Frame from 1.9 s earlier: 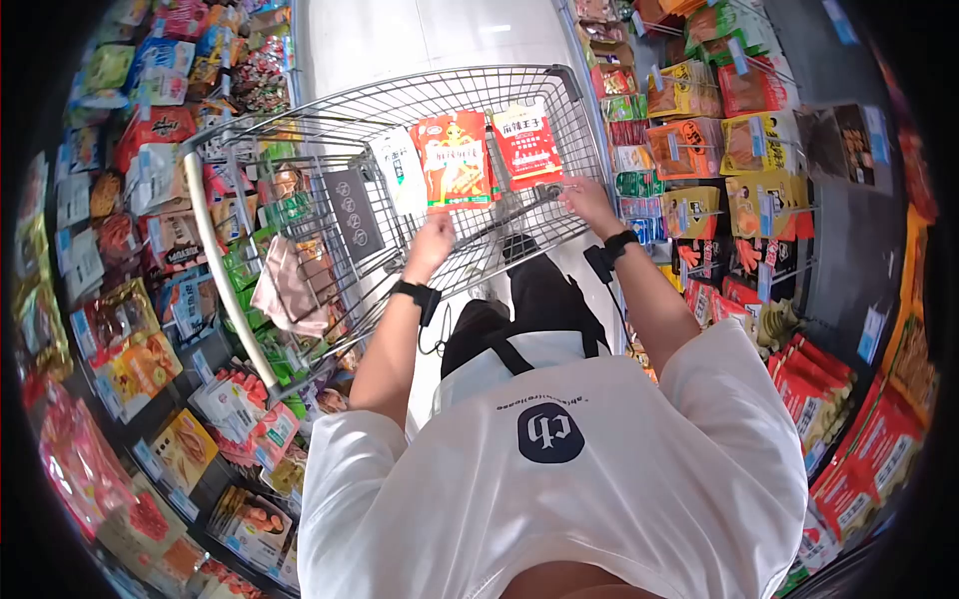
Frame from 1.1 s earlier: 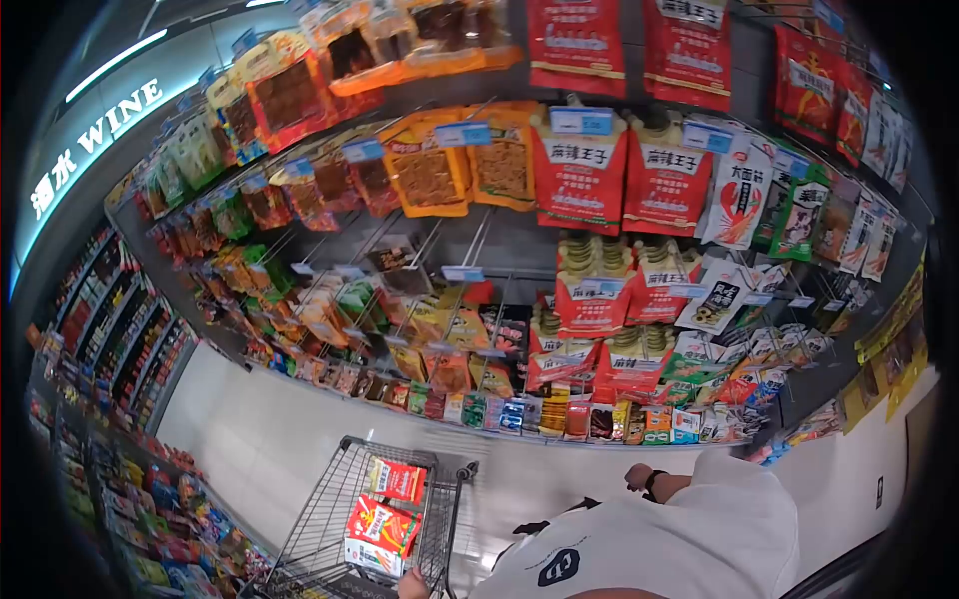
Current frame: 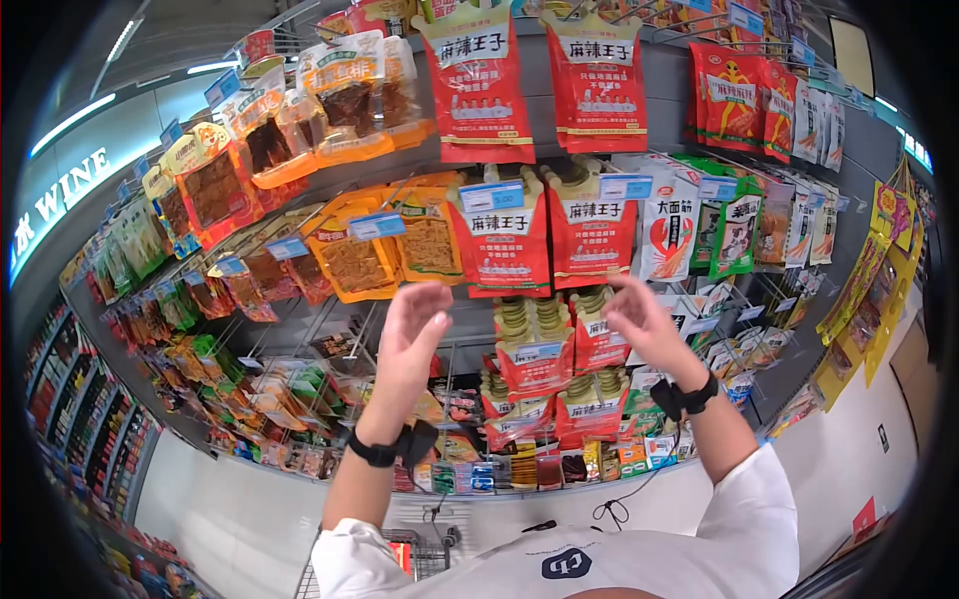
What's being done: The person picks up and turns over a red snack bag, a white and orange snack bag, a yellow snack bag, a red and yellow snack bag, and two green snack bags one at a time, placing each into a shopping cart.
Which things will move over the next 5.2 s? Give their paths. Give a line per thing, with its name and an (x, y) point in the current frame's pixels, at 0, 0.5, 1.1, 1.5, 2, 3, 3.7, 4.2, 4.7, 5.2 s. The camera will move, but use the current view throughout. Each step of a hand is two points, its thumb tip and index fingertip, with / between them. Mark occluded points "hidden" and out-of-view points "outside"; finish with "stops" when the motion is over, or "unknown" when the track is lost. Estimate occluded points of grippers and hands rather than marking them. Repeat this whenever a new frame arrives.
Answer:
red snack bag with gold crown top: (477, 87) (480, 78) (471, 85) (464, 67) (482, 197) (493, 377) (504, 397) (574, 421) (591, 426) (556, 415)
left hand: (443, 316)/(441, 287) (449, 108)/(426, 109) (437, 101)/(448, 100) (424, 82)/(437, 82) (423, 223)/(450, 221) (450, 393)/(471, 391) (459, 409)/(480, 404) (527, 433)/(546, 425) (546, 444)/(559, 435) (534, 442)/(544, 433)
right hand: (612, 315)/(610, 284) (502, 102)/(530, 93) (499, 93)/(500, 97) (503, 71)/(502, 76) (556, 198)/(524, 205) (547, 385)/(529, 387) (557, 393)/(540, 396) (622, 409)/(602, 417) (641, 416)/(618, 422) (594, 425)/(610, 395)

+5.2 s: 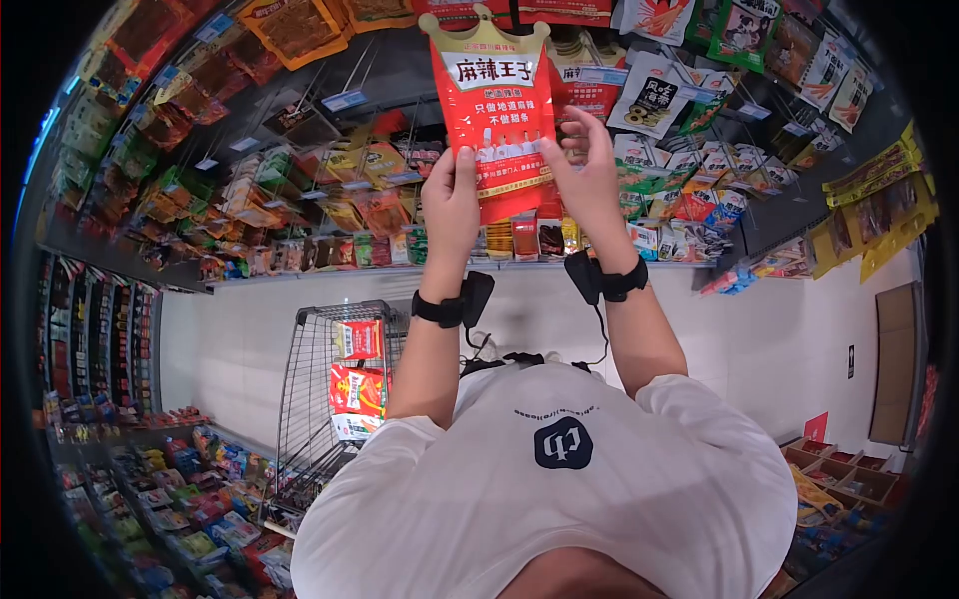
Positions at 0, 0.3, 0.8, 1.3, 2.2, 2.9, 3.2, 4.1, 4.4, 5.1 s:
red snack bag with gold crown top: (496, 120) (515, 99) (510, 118) (465, 134) (298, 204) (235, 270) (258, 297) (357, 344) (353, 343) (297, 340)
left hand: (467, 149)/(484, 145) (481, 154)/(481, 130) (462, 167)/(469, 143) (395, 208)/(406, 178) (231, 296)/(238, 268) (206, 320)/(207, 306) (273, 315)/(258, 306) (345, 358)/(350, 359) (335, 365)/(342, 363) (373, 418)/(379, 421)
right hand: (546, 139)/(569, 113) (557, 132)/(536, 122) (574, 150)/(547, 147) (506, 178)/(485, 172) (275, 257)/(275, 254) (236, 255)/(238, 230) (246, 296)/(246, 303) (350, 337)/(351, 328) (362, 332)/(359, 323) (367, 328)/(368, 329)

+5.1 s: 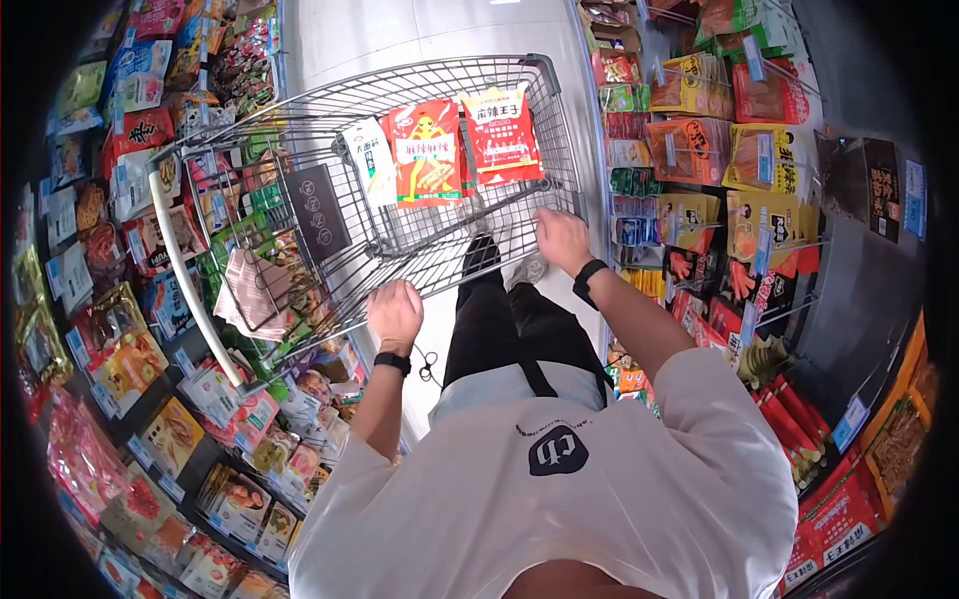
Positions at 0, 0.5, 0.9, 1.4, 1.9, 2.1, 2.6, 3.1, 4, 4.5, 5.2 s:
metal shopping cart: (367, 195) (331, 142) (309, 90) (393, 64) (717, 300) stops
white and orange fish steak snack bag: hidden hidden hidden hidden hidden hidden hidden hidden (854, 466) (859, 416) (856, 471)
left hand: (409, 284)/(407, 292) (389, 201)/(386, 215) (390, 146)/(379, 167) (385, 136)/(370, 137) (676, 188)/(661, 185) (867, 422)/(845, 402) unknown
right hand: (544, 224)/(542, 222) (503, 154)/(502, 149) (491, 129)/(476, 112) (630, 305)/(628, 301) (664, 374)/(664, 366) (782, 489)/(798, 475) unknown

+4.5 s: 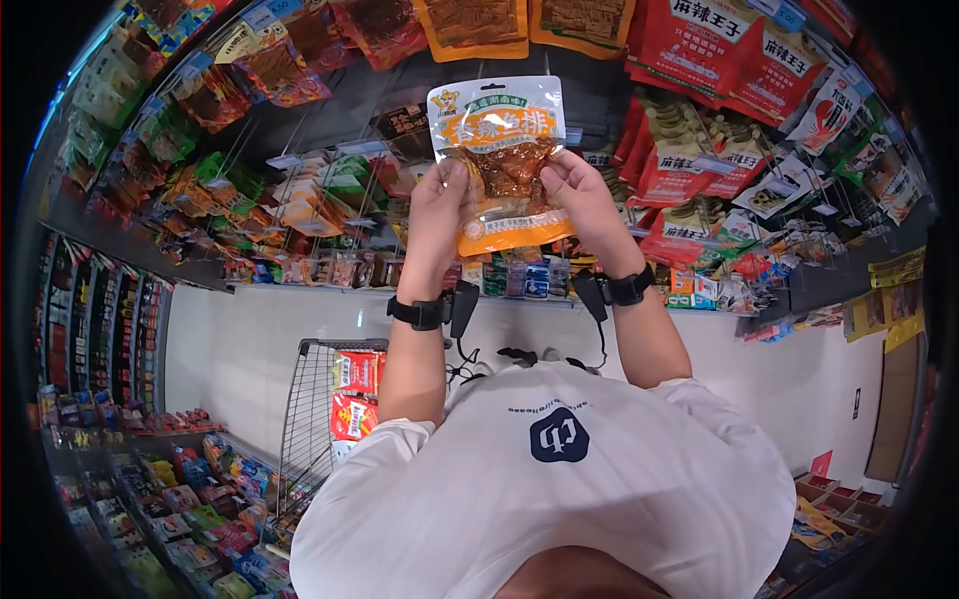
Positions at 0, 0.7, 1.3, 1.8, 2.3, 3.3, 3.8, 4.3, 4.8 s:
white and orange fish steak snack bag: (502, 165) (550, 131) (528, 354) (528, 354) (528, 354) (527, 354) (515, 343) (469, 336) (416, 324)
left hand: (459, 165)/(467, 169) (524, 170)/(530, 160) (405, 201)/(401, 188) (387, 278)/(389, 271) (449, 372)/(454, 372) (519, 362)/(512, 363) (505, 349)/(505, 350) (458, 354)/(457, 356) (396, 349)/(396, 351)
right hand: (542, 170)/(530, 154) (530, 179)/(538, 138) (587, 197)/(578, 188) (541, 237)/(532, 233) (536, 331)/(534, 333) (535, 353)/(537, 356) (524, 339)/(523, 338) (484, 326)/(483, 326) (443, 292)/(446, 291)

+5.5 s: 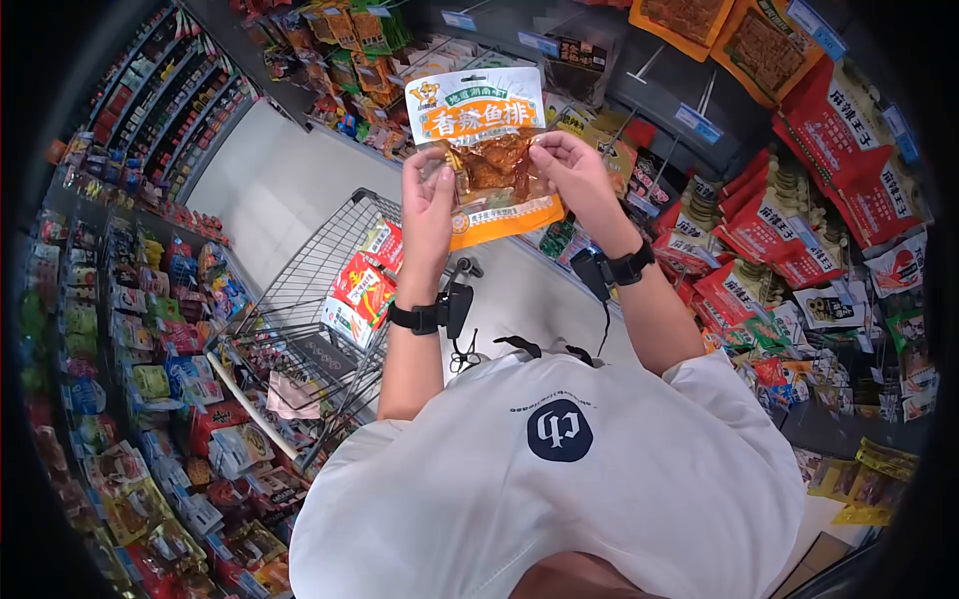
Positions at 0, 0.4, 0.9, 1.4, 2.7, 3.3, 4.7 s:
white and orange fish steak snack bag: (485, 156) (517, 128) (501, 160) (503, 157) (471, 205) (324, 287) (295, 313)
left hand: (447, 167)/(444, 153) (526, 202)/(530, 167) (464, 186)/(472, 171) (464, 186)/(476, 171) (430, 236)/(401, 222) (316, 301)/(320, 301) (322, 328)/(330, 329)
right hand: (536, 148)/(534, 145) (543, 141)/(520, 140) (540, 155)/(517, 160) (545, 156)/(522, 161) (496, 197)/(480, 196) (344, 275)/(350, 274) (354, 299)/(358, 297)

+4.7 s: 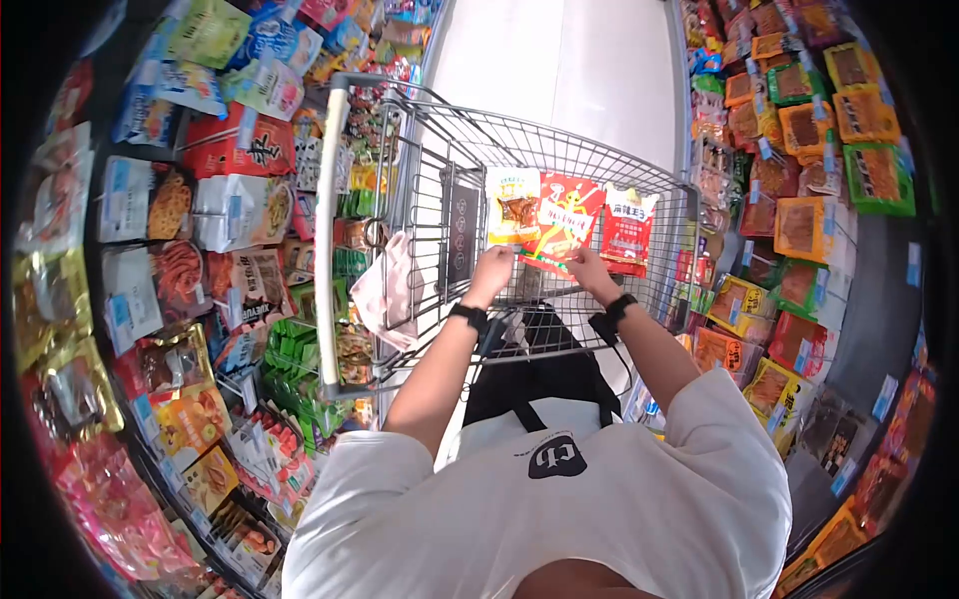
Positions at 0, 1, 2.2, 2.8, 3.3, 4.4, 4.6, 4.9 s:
metal shopping cart: (494, 240) (574, 243) (770, 317) stops
white and orange fish steak snack bag: (514, 210) (563, 204) hidden hidden hidden hidden hidden hidden
white and orange fish tail snack bag: hidden hidden hidden hidden hidden (808, 595) (793, 566) (777, 554)
left hand: (511, 252)/(512, 254) (501, 297)/(487, 303) (708, 308)/(708, 287) (815, 524)/(819, 523) unknown
right hand: (567, 263)/(569, 260) (636, 320)/(643, 307) (682, 462)/(681, 457) outside unknown

